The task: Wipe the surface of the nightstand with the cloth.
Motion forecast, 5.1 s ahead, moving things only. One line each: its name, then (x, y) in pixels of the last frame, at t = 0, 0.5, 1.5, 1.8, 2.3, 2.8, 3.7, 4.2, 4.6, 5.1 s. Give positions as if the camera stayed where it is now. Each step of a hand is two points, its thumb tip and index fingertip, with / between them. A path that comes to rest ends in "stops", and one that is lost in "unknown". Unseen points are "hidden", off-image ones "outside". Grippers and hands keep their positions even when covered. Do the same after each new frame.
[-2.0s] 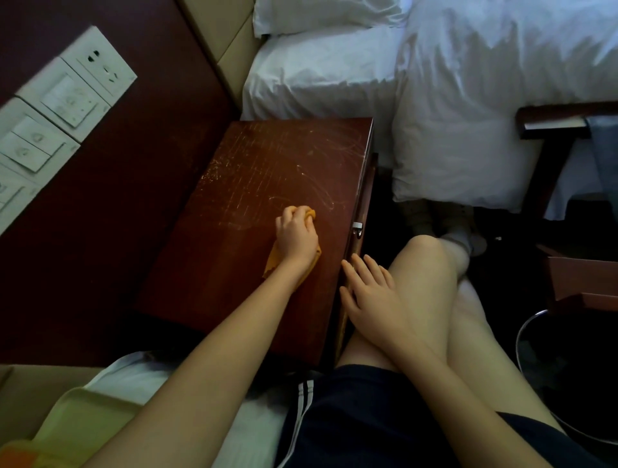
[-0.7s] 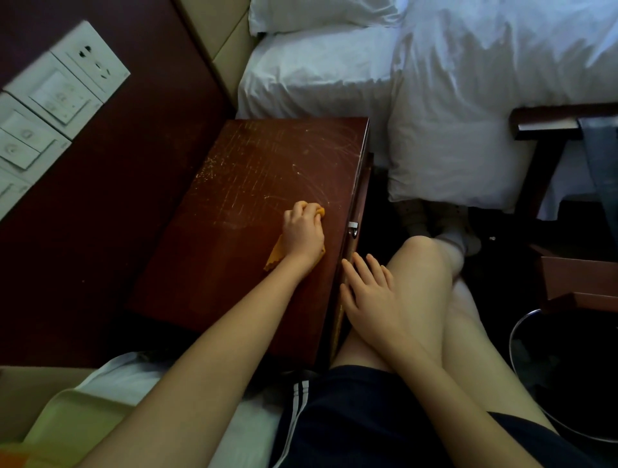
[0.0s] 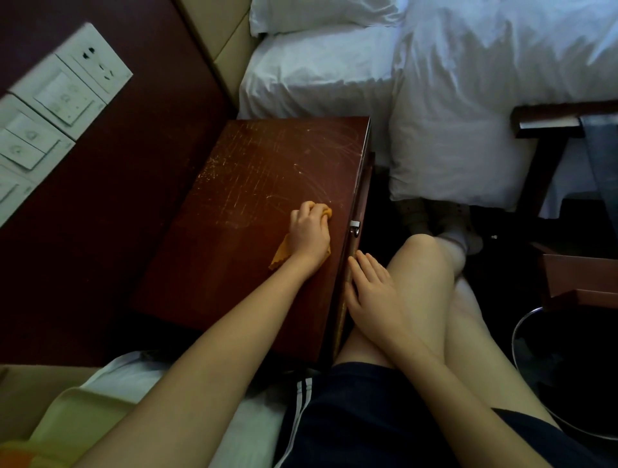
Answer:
orange cleaning cloth: (303, 237) (278, 266) (271, 243) (266, 266) (271, 251) (244, 257) (262, 265) (238, 261) (241, 280) (240, 258)
left hand: (321, 213)/(323, 206) (302, 249)/(309, 238) (283, 216)/(286, 211) (292, 248)/(299, 239) (289, 226)/(293, 219) (251, 226)/(255, 221) (285, 244)/(287, 231) (246, 230)/(246, 224) (263, 251)/(265, 239) (253, 229)/(255, 221)
right hand: (348, 282)/(351, 255) (347, 278)/(351, 250) (336, 285)/(333, 257) (332, 287)/(329, 257) (334, 287)/(331, 257) (334, 287)/(333, 258) (333, 287)/(330, 257) (333, 286)/(332, 256) (331, 286)/(330, 256) (326, 287)/(324, 258)

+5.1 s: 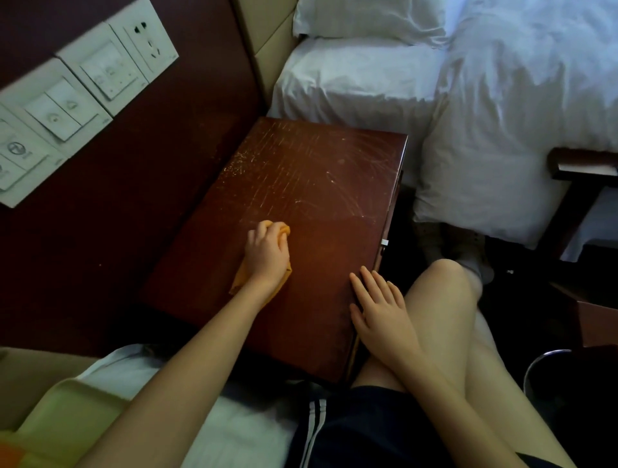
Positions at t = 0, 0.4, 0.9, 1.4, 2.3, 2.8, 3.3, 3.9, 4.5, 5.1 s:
orange cleaning cloth: (263, 262) (230, 271) (240, 274) (248, 261) (242, 275) (259, 254) (249, 248) (245, 252) (254, 255) (261, 252)
left hand: (280, 233)/(282, 225) (248, 241)/(250, 233) (263, 250)/(267, 238) (267, 236)/(269, 226) (265, 249)/(268, 237) (277, 231)/(280, 221) (261, 219)/(263, 212) (259, 221)/(260, 214) (269, 224)/(271, 217) (279, 224)/(281, 216)
right hand: (353, 305)/(353, 275) (346, 297)/(349, 274) (340, 293)/(343, 272) (324, 284)/(326, 259) (322, 291)/(322, 262) (326, 291)/(328, 263) (324, 288)/(326, 261) (323, 285)/(324, 256) stops

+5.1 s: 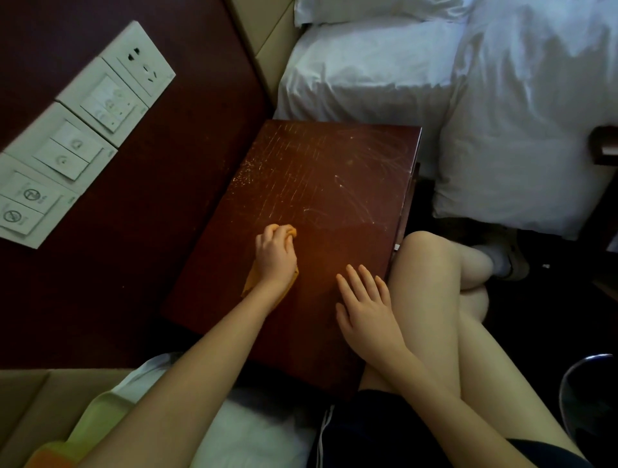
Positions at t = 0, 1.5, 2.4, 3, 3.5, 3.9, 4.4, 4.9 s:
orange cleaning cloth: (271, 264) (309, 253) (305, 265) (321, 267) (338, 250) (323, 268) (338, 275) (360, 253)
left hand: (287, 235)/(289, 226) (327, 227)/(329, 217) (330, 242)/(335, 231) (347, 249)/(352, 237) (361, 228)/(363, 216) (348, 242)/(350, 232) (363, 251)/(367, 239) (387, 228)/(389, 221)
right hand: (336, 300)/(337, 269) (350, 310)/(354, 278) (370, 297)/(375, 267) (372, 297)/(380, 267) (378, 302)/(387, 271) (381, 301)/(392, 270) (393, 303)/(396, 264) (407, 313)/(412, 275)

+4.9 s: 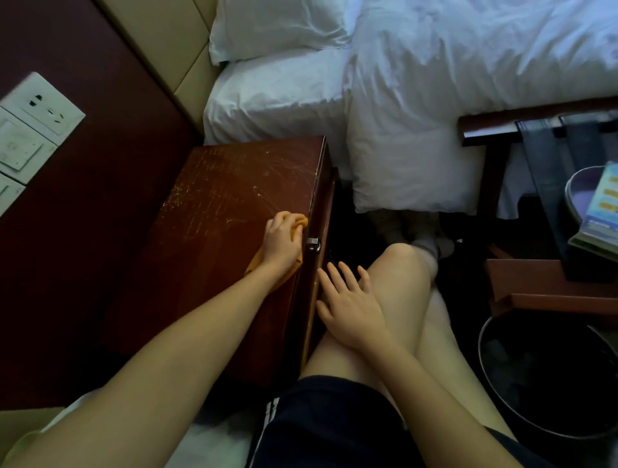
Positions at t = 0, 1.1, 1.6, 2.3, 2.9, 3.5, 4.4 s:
orange cleaning cloth: (278, 251) (237, 298) (262, 282) (172, 288) (162, 284) (155, 291) (151, 280)
left hand: (298, 225)/(301, 219) (260, 273)/(265, 262) (285, 264)/(293, 253) (170, 254)/(172, 248) (166, 251)/(170, 245) (170, 260)/(174, 253) (144, 247)/(144, 243)
right hand: (316, 295)/(318, 261) (309, 297)/(309, 264) (308, 295)/(310, 263) (285, 295)/(290, 271) (262, 284)/(265, 257) (254, 281)/(260, 258) (256, 280)/(264, 258)

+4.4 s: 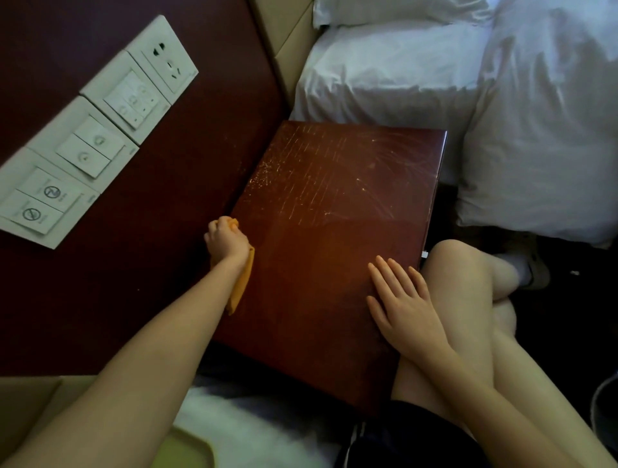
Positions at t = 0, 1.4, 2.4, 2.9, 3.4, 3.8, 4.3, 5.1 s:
orange cleaning cloth: (233, 261) (234, 244) (234, 255) (253, 250) (265, 243) (261, 249) (270, 266) (300, 262)
left hand: (231, 225)/(230, 220) (239, 213)/(241, 208) (253, 229)/(257, 222) (275, 229)/(281, 220) (283, 219)/(287, 213) (268, 219)/(271, 214) (294, 245)/(299, 235) (317, 234)/(317, 224)
right hand: (369, 293)/(373, 267) (370, 290)/(376, 264) (371, 293)/(376, 266) (371, 293)/(376, 268) (373, 293)/(378, 270) (374, 294)/(377, 271) (375, 286)/(378, 255) (391, 240)/(427, 221)

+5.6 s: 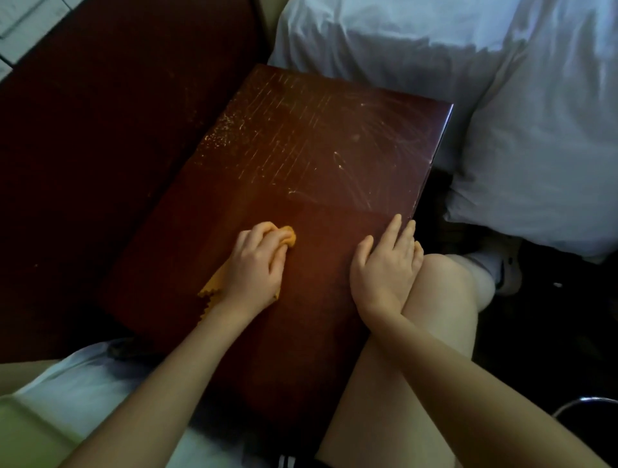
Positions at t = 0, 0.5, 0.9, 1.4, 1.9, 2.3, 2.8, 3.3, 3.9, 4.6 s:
orange cleaning cloth: (247, 272) (264, 252) (262, 235) (262, 238) (263, 248) (281, 249) (287, 239) (285, 231) (288, 237) (300, 246)
left hand: (280, 247)/(285, 232) (298, 231)/(305, 215) (282, 203)/(284, 190) (281, 204)/(281, 191) (291, 217)/(293, 202) (312, 222)/(317, 209) (317, 209)/(322, 196) (311, 199)/(314, 187) (310, 204)/(312, 190) (333, 220)/(340, 206)

